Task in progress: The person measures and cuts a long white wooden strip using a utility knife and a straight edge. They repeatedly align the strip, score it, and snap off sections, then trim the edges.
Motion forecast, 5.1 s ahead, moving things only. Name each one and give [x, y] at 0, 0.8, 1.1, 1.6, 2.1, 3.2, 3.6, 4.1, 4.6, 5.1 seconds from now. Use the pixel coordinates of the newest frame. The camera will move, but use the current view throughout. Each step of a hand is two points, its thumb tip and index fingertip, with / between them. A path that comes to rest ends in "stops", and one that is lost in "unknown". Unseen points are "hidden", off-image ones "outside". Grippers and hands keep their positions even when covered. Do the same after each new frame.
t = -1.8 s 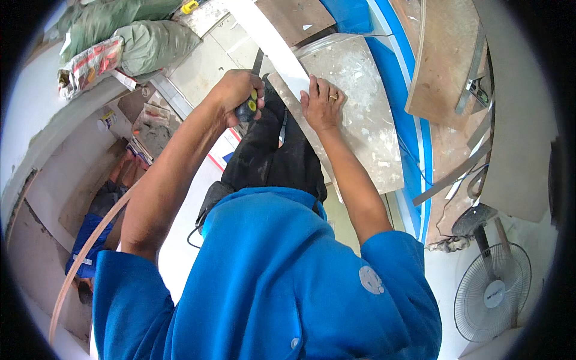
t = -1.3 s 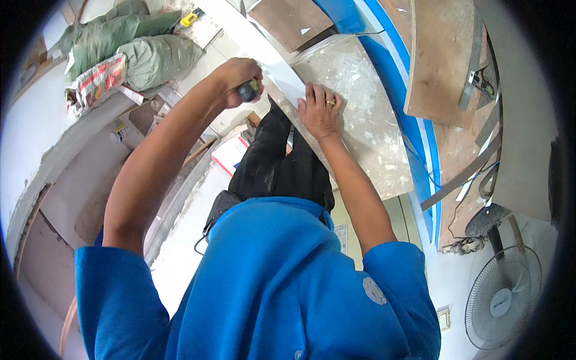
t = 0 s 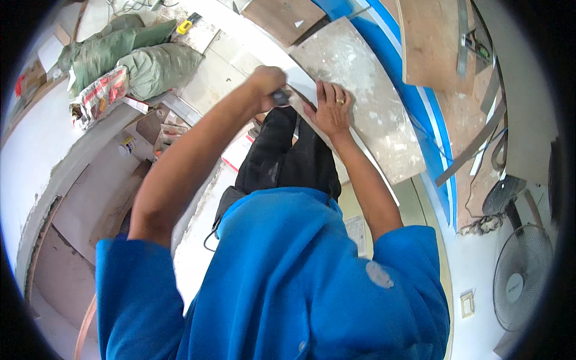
long white-faced wooden strip: [304, 85] [303, 83] [285, 65] [281, 62] [301, 81] [289, 70] [290, 72] [284, 68] [275, 61] [277, 60]
hand file with black and yellow handle: [279, 94] [282, 98] [239, 78] [248, 76] [221, 68] [274, 91] [280, 101] [249, 89] [244, 82] [285, 97]
left hand: [280, 78]/[278, 80] [284, 83]/[282, 87] [248, 77]/[249, 80] [254, 62]/[252, 63] [231, 66]/[229, 68] [271, 77]/[268, 80] [280, 88]/[279, 93] [259, 88]/[261, 90] [257, 78]/[257, 82] [282, 87]/[281, 94]
right hand: [307, 106]/[320, 82] [305, 104]/[319, 81] [287, 86]/[300, 62] [288, 87]/[302, 63] [347, 154]/[359, 135] [296, 96]/[306, 68] [296, 95]/[305, 68] [287, 88]/[298, 62] [284, 75]/[291, 56] [286, 74]/[290, 57]

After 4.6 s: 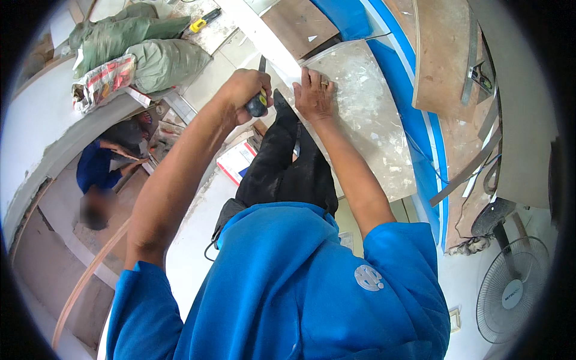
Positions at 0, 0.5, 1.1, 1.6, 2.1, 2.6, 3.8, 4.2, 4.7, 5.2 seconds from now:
long white-faced wooden strip: [290, 70] [292, 70] [293, 76] [308, 77] [309, 73] [302, 75] [290, 70] [286, 64] [288, 61] [294, 78]
hand file with black and yellow handle: [259, 86] [298, 106] [272, 100] [273, 70] [252, 64] [245, 81] [217, 46] [239, 61] [241, 63] [199, 110]
left hand: [273, 84]/[272, 88] [296, 97]/[295, 103] [280, 85]/[282, 87] [287, 61]/[275, 60] [263, 57]/[254, 56] [250, 75]/[256, 80] [228, 44]/[229, 43] [248, 51]/[247, 52] [243, 60]/[247, 61] [201, 111]/[202, 109]
right hand: [296, 85]/[305, 68] [298, 85]/[304, 69] [293, 90]/[308, 66] [303, 91]/[310, 63] [306, 89]/[314, 62] [323, 116]/[329, 89] [314, 91]/[315, 74] [315, 92]/[316, 75] [319, 91]/[320, 74] [294, 95]/[309, 77]

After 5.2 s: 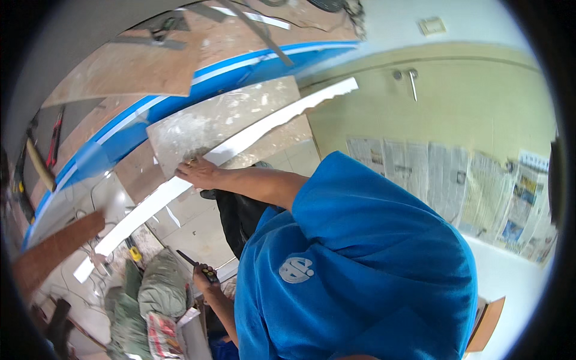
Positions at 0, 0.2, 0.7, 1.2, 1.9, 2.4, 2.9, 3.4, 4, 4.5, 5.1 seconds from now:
long white-faced wooden strip: [178, 184] [179, 178] [180, 181] [156, 203] [124, 239] [127, 250] [126, 248] [125, 252] [126, 248] [125, 246] [108, 261]
hand file with black and yellow handle: [198, 265] [187, 261] [193, 273] [168, 290] [99, 293] [99, 301] [101, 293] [103, 308] [102, 286] [103, 277] [92, 298]
left hand: [199, 264]/[198, 263] [193, 262]/[190, 258] [198, 271]/[196, 268] [166, 287]/[168, 285] [95, 294]/[96, 287] [91, 299]/[92, 297] [93, 291]/[93, 289] [98, 307]/[98, 301] [95, 288]/[95, 284] [100, 277]/[102, 272] [83, 295]/[88, 290]
right hand: [193, 185]/[178, 171] [191, 177]/[182, 168] [204, 175]/[189, 162] [127, 217]/[118, 203] [88, 264]/[91, 253] [94, 274]/[96, 262] [96, 271]/[96, 259] [93, 274]/[94, 262] [93, 271]/[94, 260] [89, 268]/[94, 260] [79, 272]/[91, 275]

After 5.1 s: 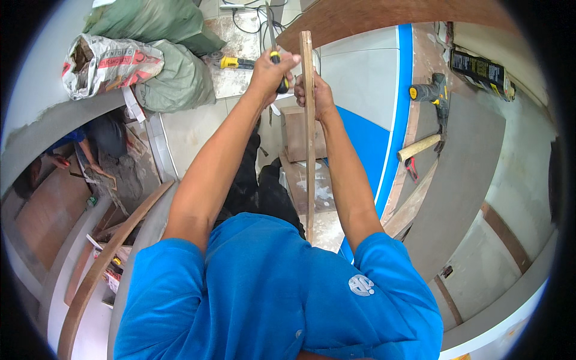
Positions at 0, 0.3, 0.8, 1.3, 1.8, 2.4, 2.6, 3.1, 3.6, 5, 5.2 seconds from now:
long white-faced wooden strip: [311, 157] [308, 154] [304, 158] [309, 173] [298, 219] [301, 269] [300, 267] [292, 221] [288, 247] [284, 215] [284, 243]
hand file with black and yellow handle: [275, 54] [288, 40] [285, 49] [287, 45] [234, 47] [179, 120] [153, 130] [159, 129] [182, 105] [194, 128] [194, 144]
left hand: [298, 58]/[284, 51] [307, 44]/[298, 42] [309, 57]/[300, 56] [317, 61]/[302, 52] [266, 52]/[265, 53] [239, 131]/[209, 82] [214, 127]/[194, 86] [187, 111]/[186, 102] [207, 87]/[199, 86] [239, 124]/[219, 97] [240, 145]/[221, 110]
right hand: [315, 67]/[299, 83] [311, 68]/[296, 82] [307, 75]/[290, 74] [310, 98]/[297, 81] [290, 211]/[304, 195] [297, 277]/[308, 276] [300, 279]/[309, 275] [307, 272]/[309, 268] [289, 258]/[292, 253] [300, 263]/[308, 254] [278, 250]/[290, 240]

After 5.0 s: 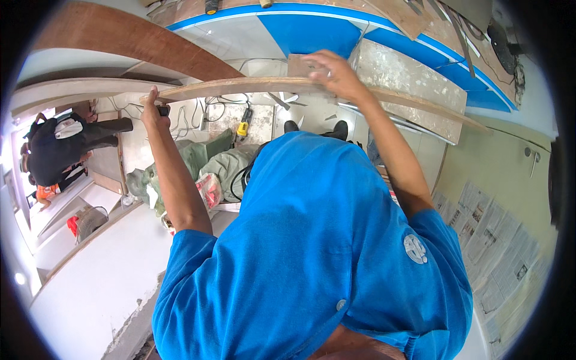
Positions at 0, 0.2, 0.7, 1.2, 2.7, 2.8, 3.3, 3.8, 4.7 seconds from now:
long white-faced wooden strip: [301, 85] [289, 83] [276, 94] [276, 103] [357, 60] [351, 57] [356, 58] [337, 70] [292, 55]
hand file with black and yellow handle: [162, 110] [157, 110] [134, 121] [151, 135] hidden hidden hidden [144, 88] [262, 1]
left hand: [156, 87]/[156, 96] [152, 87]/[152, 94] [142, 102]/[141, 106] [145, 118]/[140, 110] [156, 59]/[166, 57] [155, 50]/[165, 50] [147, 49]/[151, 45] [132, 76]/[135, 75] [262, 16]/[259, 2]
right hand: [314, 72]/[310, 61] [277, 87]/[270, 73] [215, 104]/[209, 92] [194, 110]/[187, 100] [343, 60]/[344, 52] [346, 59]/[347, 50] [378, 69]/[386, 61] [418, 86]/[404, 83] [415, 65]/[410, 64]

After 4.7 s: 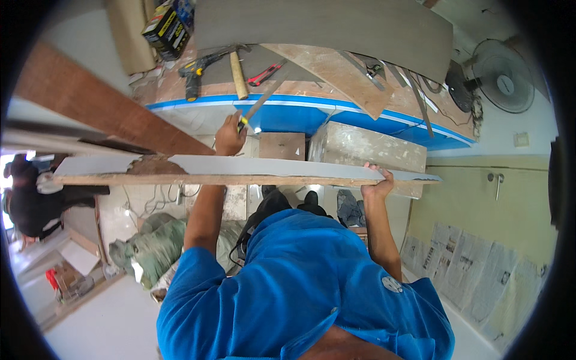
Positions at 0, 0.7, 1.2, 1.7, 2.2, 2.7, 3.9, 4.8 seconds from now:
long white-faced wooden strip: [275, 170] [273, 164] [301, 154] [328, 165] [325, 199] [346, 204] [354, 165] [314, 177]
hand file with black and yellow handle: [247, 118] [256, 58] [257, 58] [257, 58] [257, 58] [257, 58] [257, 58] hidden
left hand: [245, 130]/[242, 114] [250, 66]/[250, 55] [221, 151]/[244, 130] [194, 158]/[209, 148] [197, 176]/[205, 171] [221, 184]/[239, 179] [248, 186]/[251, 184] [231, 183]/[232, 177]
right hand: [385, 170]/[380, 167] [362, 163]/[357, 159] [348, 151]/[340, 150] [380, 172]/[368, 166] [438, 225]/[433, 193] [446, 232]/[433, 210] [419, 178]/[417, 164] [443, 177]/[435, 157]

